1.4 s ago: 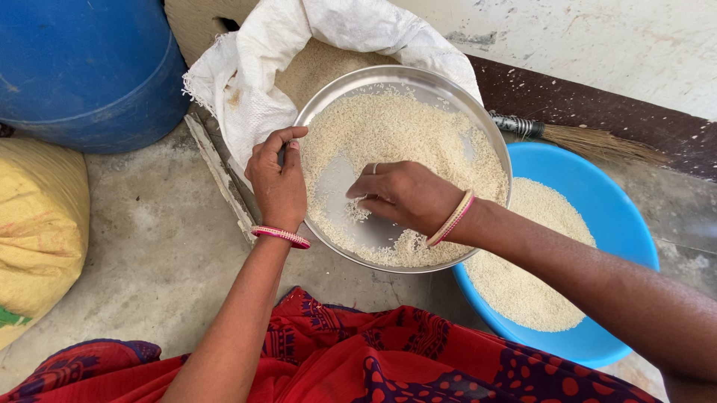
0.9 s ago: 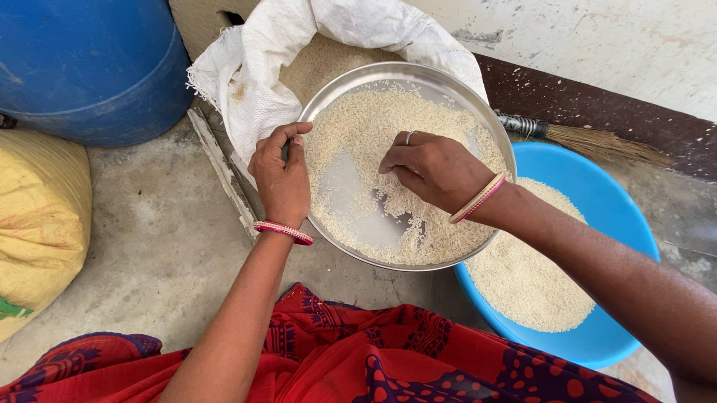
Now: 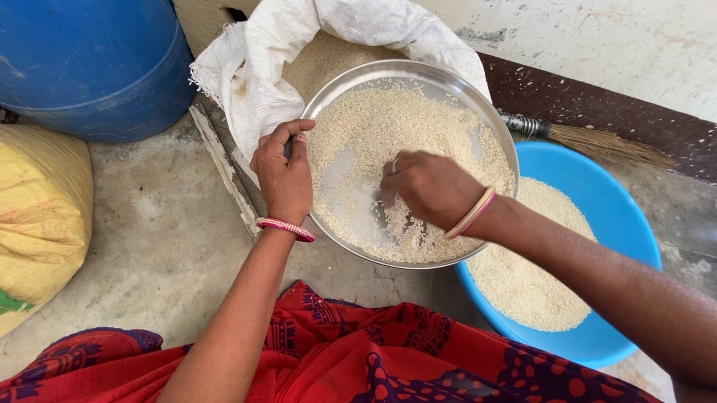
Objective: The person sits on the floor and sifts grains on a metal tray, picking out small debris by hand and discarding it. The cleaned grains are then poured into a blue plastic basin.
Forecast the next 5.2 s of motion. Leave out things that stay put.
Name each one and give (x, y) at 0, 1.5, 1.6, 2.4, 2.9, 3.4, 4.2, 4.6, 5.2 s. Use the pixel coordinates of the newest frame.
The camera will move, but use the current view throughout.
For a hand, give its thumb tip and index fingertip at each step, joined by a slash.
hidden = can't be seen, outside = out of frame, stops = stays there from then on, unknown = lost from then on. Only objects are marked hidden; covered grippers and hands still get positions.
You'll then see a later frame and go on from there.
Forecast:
right hand: (386, 185)/(384, 199) (399, 177)/(385, 181) (395, 182)/(383, 182) (399, 174)/(395, 179) (403, 172)/(403, 180) (356, 218)/(342, 205) (384, 154)/(378, 145) (368, 176)/(360, 168) (426, 115)/(406, 122)

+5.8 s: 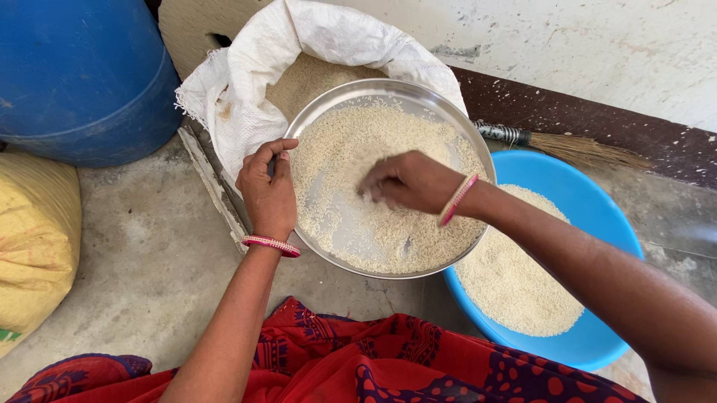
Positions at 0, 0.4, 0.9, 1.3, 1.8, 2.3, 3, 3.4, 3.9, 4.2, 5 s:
round steel tray: (388, 179) (387, 178) (385, 177) (382, 168) (440, 156) (542, 156) (511, 126) (402, 88) (406, 117) (409, 120) (418, 128)
left hand: (285, 154)/(295, 144) (285, 156)/(294, 144) (286, 154)/(293, 141) (282, 150)/(293, 139) (356, 142)/(363, 116) (539, 121)/(599, 95) (513, 84)/(537, 65) (340, 93)/(337, 98) (360, 116)/(358, 115) unknown
right hand: (375, 187)/(364, 187) (347, 198)/(336, 193) (448, 123)/(448, 101) (470, 131)/(465, 112) (539, 126)/(531, 125) (631, 137)/(592, 167) (609, 127)/(589, 142) (548, 223)/(543, 222) (484, 245)/(516, 231) (454, 232)/(461, 209) (446, 249)/(456, 224)

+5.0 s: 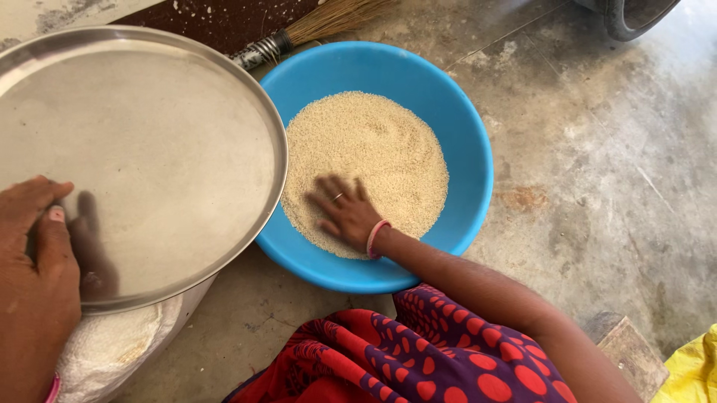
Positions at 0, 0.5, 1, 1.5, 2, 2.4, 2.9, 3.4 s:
round steel tray: (118, 169) (149, 168) (148, 169) (140, 164) (138, 167) (139, 174) stops
left hand: (49, 213)/(60, 196) (115, 205)/(107, 196) (111, 203)/(103, 196) (103, 206)/(101, 198) (93, 204)/(92, 199) (95, 208)/(95, 202) (101, 203)/(99, 203) (103, 199)/(103, 199)
right hand: (316, 221)/(309, 188) (353, 164)/(355, 137) (329, 232)/(319, 221) (365, 139)/(343, 130) (355, 166)/(348, 161) (322, 194)/(319, 192) (320, 199)/(317, 200) (310, 205)/(316, 200)

